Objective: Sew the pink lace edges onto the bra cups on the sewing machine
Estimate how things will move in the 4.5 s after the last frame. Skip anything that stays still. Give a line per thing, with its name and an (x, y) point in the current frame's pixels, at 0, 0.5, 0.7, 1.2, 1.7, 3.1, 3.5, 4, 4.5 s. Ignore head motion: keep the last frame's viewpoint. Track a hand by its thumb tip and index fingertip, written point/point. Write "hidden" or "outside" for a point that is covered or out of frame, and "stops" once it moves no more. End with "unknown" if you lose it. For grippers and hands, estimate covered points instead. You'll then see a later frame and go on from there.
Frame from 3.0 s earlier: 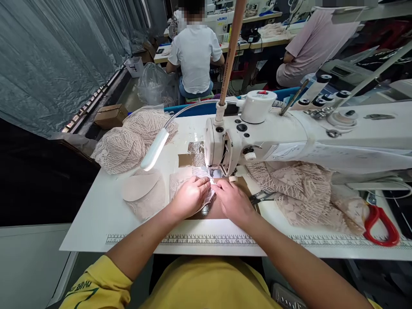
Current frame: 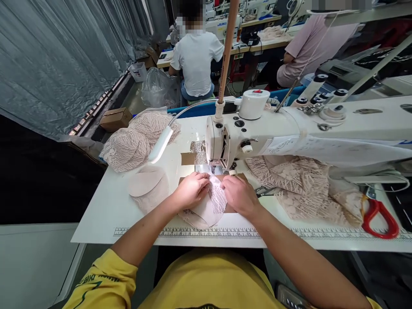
pink bra cup with lace: (205, 203) (204, 204) (201, 200) (198, 194) (191, 193) (193, 192) (191, 190) stops
pink bra cup with lace: (148, 187) (148, 187) (148, 187) (148, 187) (144, 184) (137, 188) stops
left hand: (208, 187)/(213, 185) (209, 189)/(215, 178) (204, 188)/(214, 176) (190, 182)/(199, 174) (145, 187)/(151, 180) (198, 186)/(198, 190) (204, 196)/(209, 196) (205, 199)/(216, 198) (202, 199)/(215, 197)
right hand: (228, 186)/(219, 187) (226, 186)/(217, 185) (224, 186)/(217, 185) (226, 186)/(216, 185) (226, 186)/(216, 186) (227, 200)/(219, 201) (227, 209)/(215, 203) (226, 208)/(215, 204) (229, 207)/(217, 201)

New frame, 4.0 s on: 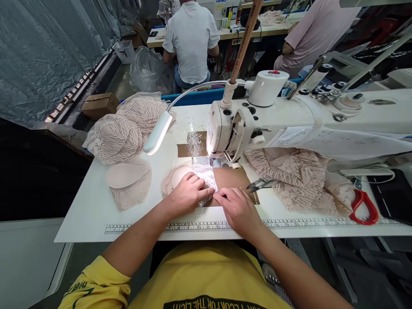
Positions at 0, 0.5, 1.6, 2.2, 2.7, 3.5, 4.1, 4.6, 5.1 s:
pink bra cup with lace: (189, 183) (189, 182) (188, 182) (187, 177) (185, 165) (186, 165) (184, 162) (193, 179) (191, 181)
left hand: (203, 193)/(215, 191) (200, 192)/(214, 191) (202, 187)/(211, 180) (201, 181)/(212, 170) (201, 172)/(210, 165) (203, 176)/(213, 171) (202, 168)/(210, 163) (198, 170)/(192, 174) (206, 177)/(211, 170)
right hand: (225, 201)/(214, 197) (228, 200)/(215, 194) (228, 194)/(217, 191) (226, 187)/(217, 187) (226, 179)/(215, 177) (225, 179)/(212, 173) (223, 175)/(211, 169) (223, 173)/(216, 169) (221, 174)/(212, 170)

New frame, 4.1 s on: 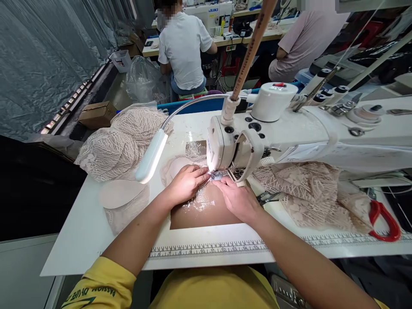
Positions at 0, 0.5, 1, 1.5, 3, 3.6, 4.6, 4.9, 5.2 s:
pink bra cup with lace: (183, 176) (194, 194) (192, 197) (196, 190) (192, 192) (193, 190) (193, 182) stops
left hand: (203, 182)/(211, 176) (198, 185)/(192, 189) (207, 193)/(212, 184) (198, 183)/(200, 176) (198, 189)/(198, 184) (199, 185)/(198, 181) (195, 178)/(195, 173) stops
right hand: (225, 189)/(213, 182) (226, 186)/(217, 182) (224, 189)/(213, 183) (220, 193)/(213, 190) (224, 194)/(214, 192) (224, 191)/(213, 185) stops

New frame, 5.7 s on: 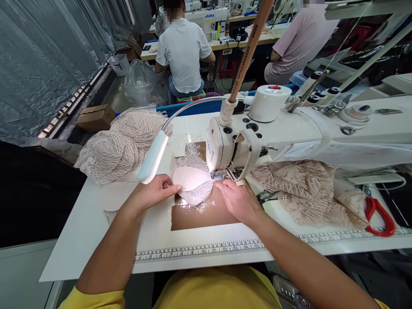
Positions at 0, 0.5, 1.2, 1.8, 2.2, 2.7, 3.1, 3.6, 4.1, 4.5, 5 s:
left hand: (180, 189)/(172, 192) (197, 193)/(199, 195) (205, 193)/(203, 192) (204, 190)/(202, 192) (209, 195)/(214, 189) (210, 194)/(214, 184) (202, 192)/(207, 189) (203, 197)/(207, 195) (201, 197)/(209, 196) (206, 192)/(212, 184) (207, 191)/(213, 182)
right hand: (226, 190)/(216, 186) (220, 197)/(210, 196) (219, 198)/(205, 198) (222, 195)/(210, 192) (225, 198)/(212, 195) (225, 191)/(212, 185) (224, 193)/(210, 190) (224, 197)/(209, 197) (223, 196)/(210, 194) (222, 198)/(213, 198) (225, 194)/(215, 193)

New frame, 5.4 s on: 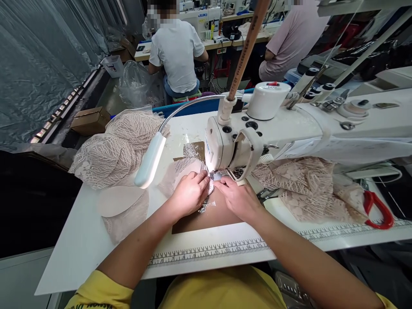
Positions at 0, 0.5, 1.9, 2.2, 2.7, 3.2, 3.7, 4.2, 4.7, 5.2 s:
pink bra cup with lace: (185, 176) (186, 175) (183, 171) (182, 166) (171, 166) (174, 163) stops
pink bra cup with lace: (123, 210) (123, 210) (123, 210) (123, 210) (123, 210) (126, 216) (207, 227) (207, 226) (204, 213) (206, 217)
left hand: (210, 188)/(212, 180) (209, 200)/(214, 193) (206, 186)/(211, 178) (200, 180)/(203, 171) (189, 176)/(191, 164) (116, 207)/(112, 208) (199, 208)/(200, 191) (209, 192)/(206, 184) (196, 180)/(203, 177) (210, 196)/(212, 189)
right hand: (228, 189)/(214, 183) (225, 191)/(213, 188) (226, 190)/(212, 184) (225, 191)/(212, 184) (223, 190)/(213, 186) (222, 191)/(213, 187) (219, 203)/(218, 208) (215, 206)/(217, 210) (217, 197)/(211, 190) (217, 196)/(213, 189)

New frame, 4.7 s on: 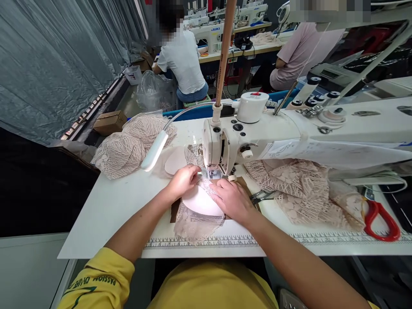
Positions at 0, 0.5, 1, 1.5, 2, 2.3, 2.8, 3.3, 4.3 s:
pink bra cup with lace: (200, 207) (202, 211) (201, 209) (201, 209) (197, 199) (197, 197) (196, 197) stops
left hand: (196, 177)/(202, 174) (206, 192)/(209, 186) (209, 191)/(212, 179) (209, 190)/(212, 178) (202, 186)/(209, 181) (208, 192)/(211, 188) (206, 187)/(209, 183) (204, 193)/(214, 189) (204, 189)/(214, 183)
right hand: (213, 193)/(210, 187) (214, 192)/(211, 186) (215, 191)/(213, 185) (216, 189)/(214, 184) (220, 185)/(215, 183) stops

